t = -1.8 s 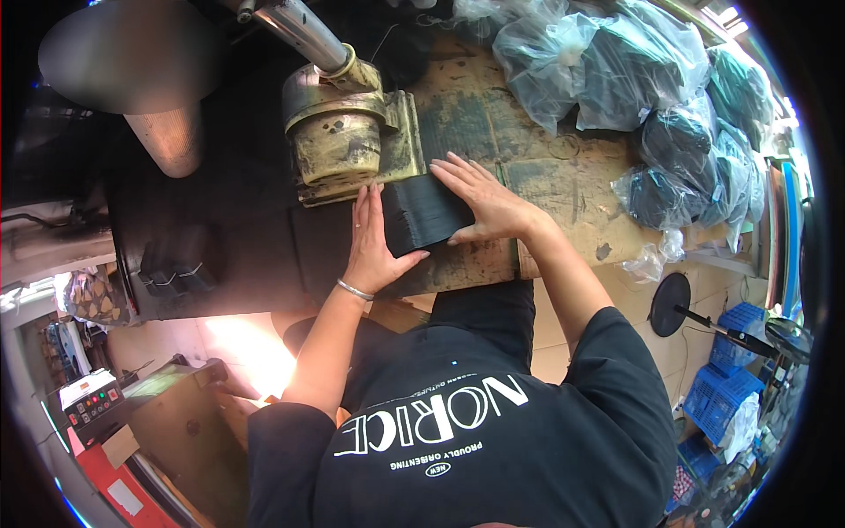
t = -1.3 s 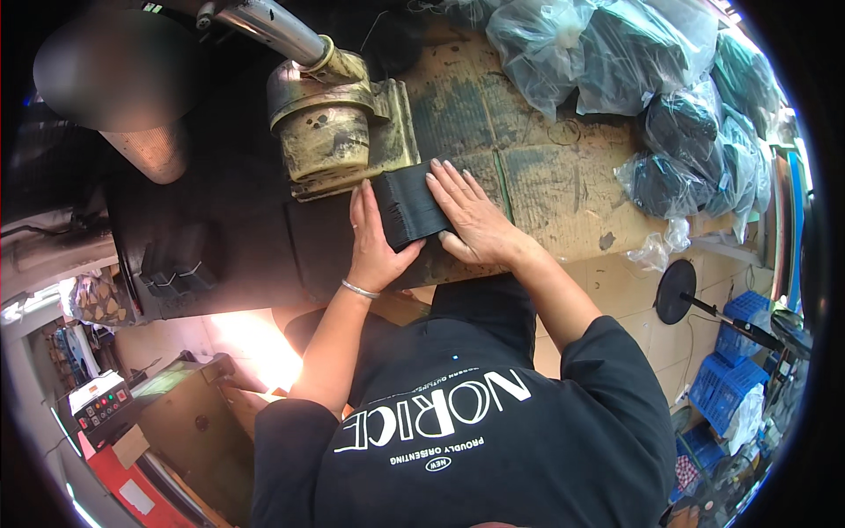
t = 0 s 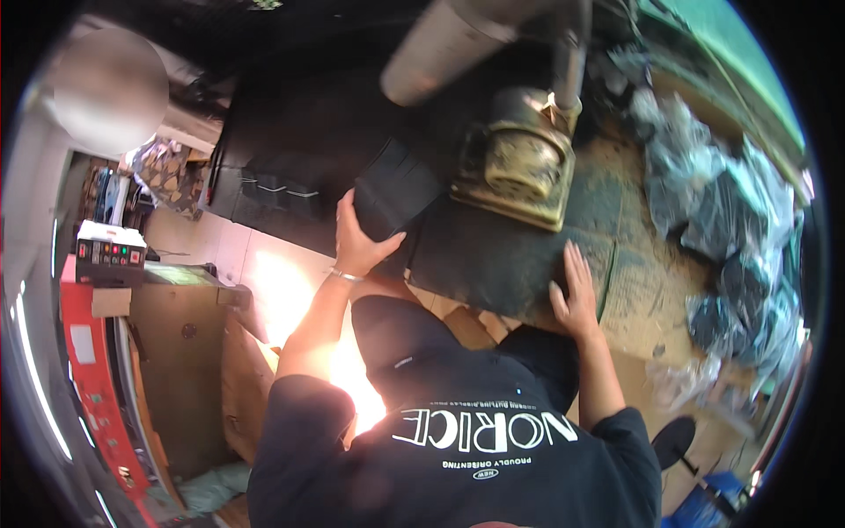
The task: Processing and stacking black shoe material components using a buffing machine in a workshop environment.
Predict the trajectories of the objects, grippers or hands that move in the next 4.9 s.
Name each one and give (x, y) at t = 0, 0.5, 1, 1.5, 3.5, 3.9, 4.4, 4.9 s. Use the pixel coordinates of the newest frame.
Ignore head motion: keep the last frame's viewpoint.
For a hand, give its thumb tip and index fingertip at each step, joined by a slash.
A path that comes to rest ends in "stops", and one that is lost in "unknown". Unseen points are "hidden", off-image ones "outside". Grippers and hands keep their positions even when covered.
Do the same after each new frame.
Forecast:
banded stack of black shoe pieces: (393, 189) (416, 124) (399, 133) (387, 163) (511, 291) (494, 280) (502, 288) (503, 273)
left hand: (401, 235)/(357, 191) (423, 163)/(376, 108) (405, 174)/(355, 122) (386, 201)/(348, 156) (495, 320)/(485, 258) (482, 284)/(470, 260) (491, 316)/(487, 275) (485, 329)/(497, 233)
right hand: (556, 288)/(569, 248) (555, 290)/(563, 254) (554, 288)/(561, 252) (562, 283)/(570, 255) (539, 279)/(515, 242) (515, 347)/(511, 294) (499, 306)/(489, 290) (484, 335)/(506, 264)

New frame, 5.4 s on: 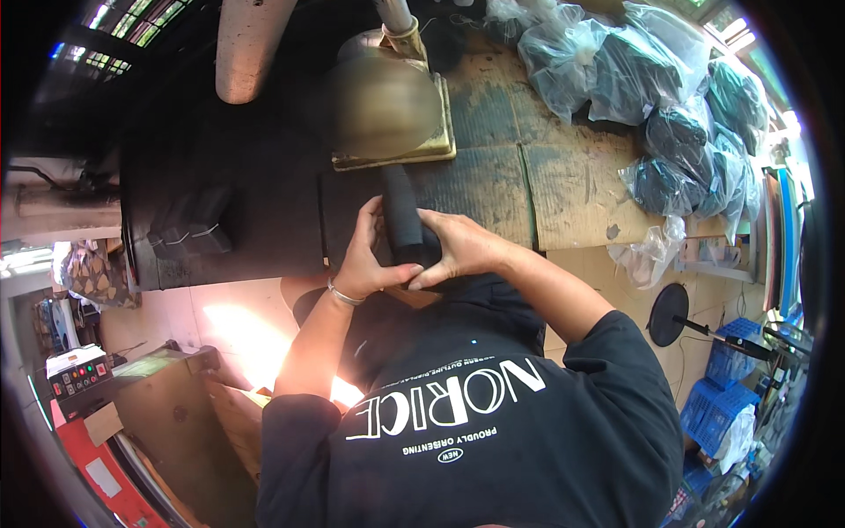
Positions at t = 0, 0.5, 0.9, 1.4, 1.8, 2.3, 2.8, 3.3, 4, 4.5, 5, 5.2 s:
banded stack of black shoe pieces: (403, 222) (378, 210) (373, 219) (361, 218) (361, 214) (343, 196) (345, 190) (372, 261) (361, 211) (364, 208) (402, 218) (401, 217)
left hand: (419, 273)/(388, 195) (405, 239)/(350, 187) (400, 258)/(329, 204) (378, 245)/(323, 206) (310, 226)/(315, 206) (300, 207)/(316, 197) (296, 220)/(301, 196) (381, 318)/(294, 234) (367, 237)/(304, 203) (358, 238)/(299, 203) (413, 256)/(367, 204) (413, 257)/(378, 207)
right hand: (416, 285)/(408, 210) (430, 266)/(432, 258) (410, 226)/(415, 221) (396, 235)/(397, 240) (403, 249)/(409, 245) (419, 282)/(380, 281) (402, 222)/(401, 180) (389, 230)/(366, 176) (402, 275)/(391, 278) (423, 220)/(415, 211) (442, 235)/(419, 184) (440, 231)/(400, 178)

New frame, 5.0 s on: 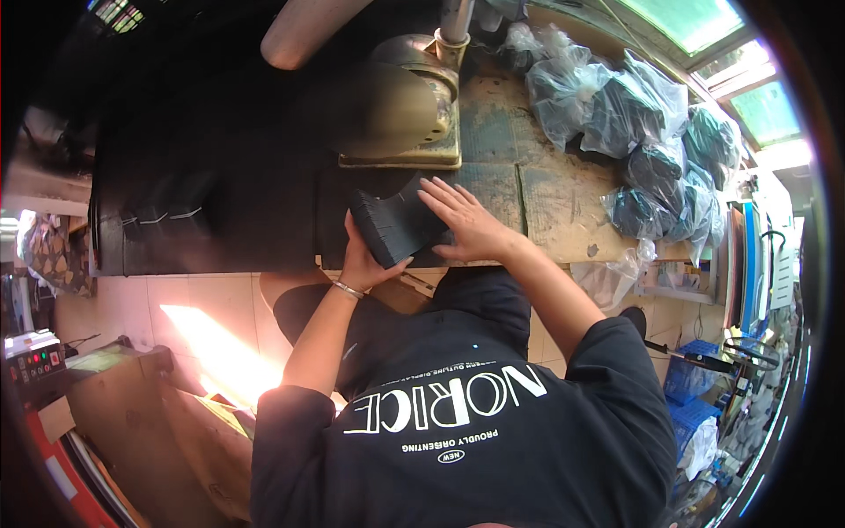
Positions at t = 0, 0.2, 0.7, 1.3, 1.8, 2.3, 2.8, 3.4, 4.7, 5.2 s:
banded stack of black shoe pieces: (399, 222) (397, 221) (397, 214) (397, 215) (394, 227) (207, 216) (177, 201) (187, 212) stops
thick stack of curved black shoe pieces: hidden hidden hidden hidden hidden hidden hidden (446, 50) (538, 107) (475, 196)
white rubber band: hidden hidden hidden hidden hidden hidden hidden (442, 47) hidden (462, 206)
left hand: (407, 261)/(367, 204) (409, 261)/(378, 208) (405, 260)/(376, 204) (406, 261)/(376, 205) (403, 269)/(362, 201) (214, 230)/(179, 197) (189, 214)/(169, 190) (206, 245)/(162, 235) (363, 274)/(343, 242) (489, 220)/(460, 178)
right hand: (439, 242)/(423, 189) (436, 238)/(404, 182) (441, 238)/(401, 180) (436, 240)/(400, 184) (428, 260)/(397, 200) (387, 248)/(371, 217) (381, 249)/(368, 229) (447, 78)/(475, 57) (526, 107)/(532, 73) (478, 183)/(454, 180)

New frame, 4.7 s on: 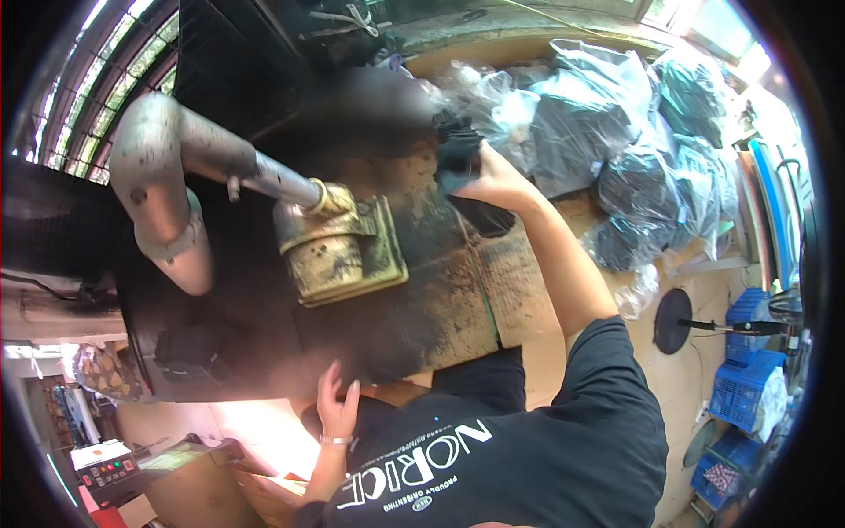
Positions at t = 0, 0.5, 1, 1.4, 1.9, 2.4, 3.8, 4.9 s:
thick stack of curved black shoe pieces: (469, 178) (427, 304) (407, 358) (385, 319) (410, 322) (394, 321) (410, 317) (431, 329)
white rubber band: hidden (421, 306) (417, 339) (399, 301) (400, 328) (401, 325) hidden hidden
left hand: (357, 385)/(334, 361) (439, 332)/(410, 289) (386, 335)/(408, 337) (392, 384)/(343, 327) (416, 364)/(380, 316) (415, 346)/(368, 312) (408, 351)/(380, 312) (433, 357)/(418, 318)
right hand: (452, 188)/(453, 136) (424, 293)/(411, 285) (441, 351)/(401, 326) (431, 341)/(390, 298) (402, 380)/(390, 344) (405, 333)/(404, 322) (476, 238)/(470, 205) (416, 295)/(411, 283)

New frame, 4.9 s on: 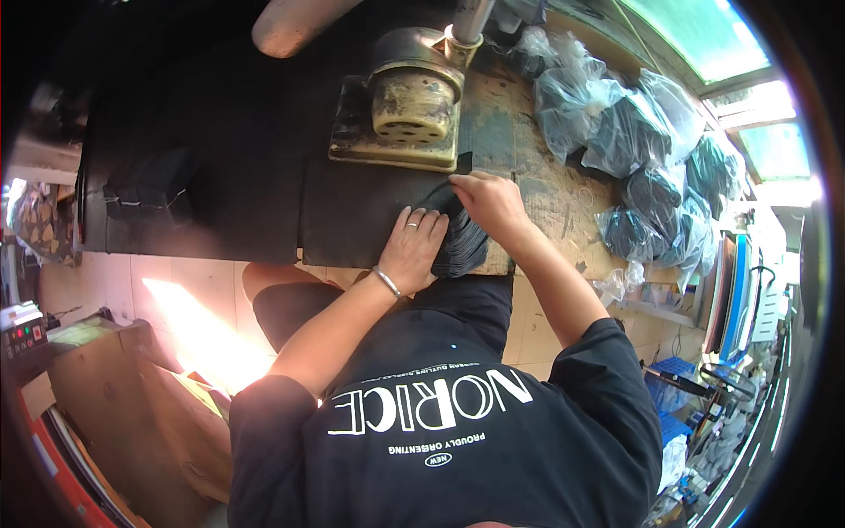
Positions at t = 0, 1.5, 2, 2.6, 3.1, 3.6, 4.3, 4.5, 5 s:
thick stack of curved black shoe pieces: (453, 231) (506, 184) (516, 141) (510, 152) (512, 155) (543, 209) (409, 199) (394, 207) (401, 204)
smaller stack of curved black shoe pieces: hidden hidden hidden hidden (506, 131) (504, 114) (494, 121) stops
left hand: (436, 265)/(444, 216) (498, 215)/(478, 162) (515, 174)/(487, 128) (499, 148)/(482, 131) (499, 148)/(484, 125) (491, 109)/(491, 107) (422, 210)/(410, 174) (399, 230)/(389, 179) (405, 224)/(407, 195)
right hand: (456, 190)/(454, 179) (516, 198)/(494, 180) (525, 152)/(510, 148) (517, 152)/(507, 148) (512, 150)/(503, 148) (544, 203)/(530, 192) (420, 232)/(433, 180) (417, 234)/(418, 188) (412, 230)/(416, 181)

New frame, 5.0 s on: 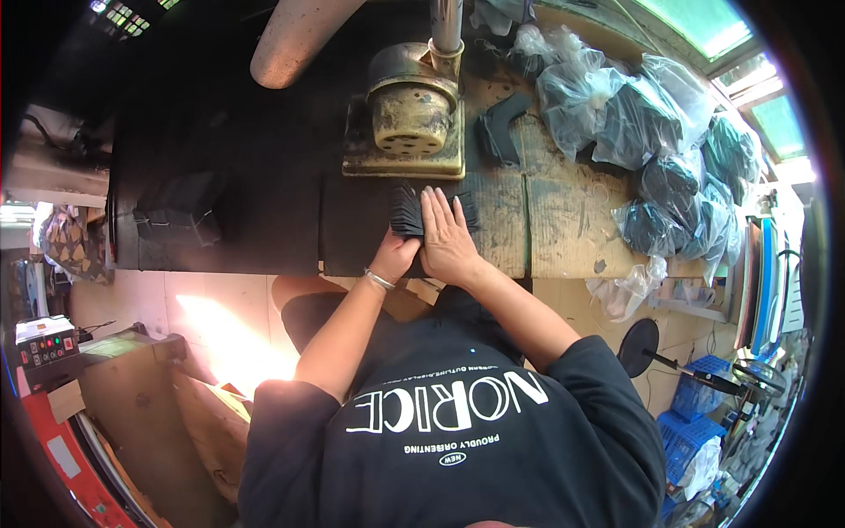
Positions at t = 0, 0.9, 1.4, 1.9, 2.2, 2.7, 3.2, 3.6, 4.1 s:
thick stack of curved black shoe pieces: (416, 215) (418, 216) (424, 221) (425, 225) (417, 213) (415, 205) (379, 209) (275, 132) (262, 65)
left hand: (421, 234)/(422, 206) (423, 248)/(424, 218) (394, 206)/(408, 191) (431, 249)/(418, 202) (419, 236)/(412, 210) (415, 220)/(406, 195) (363, 229)/(347, 208) (264, 159)/(242, 149) (266, 90)/(239, 75)
right hand: (429, 240)/(429, 192) (433, 243)/(432, 195) (440, 246)/(437, 202) (446, 235)/(439, 191) (436, 237)/(433, 192) (438, 237)/(434, 192) (444, 251)/(449, 211) (423, 248)/(419, 214) (426, 248)/(421, 220)

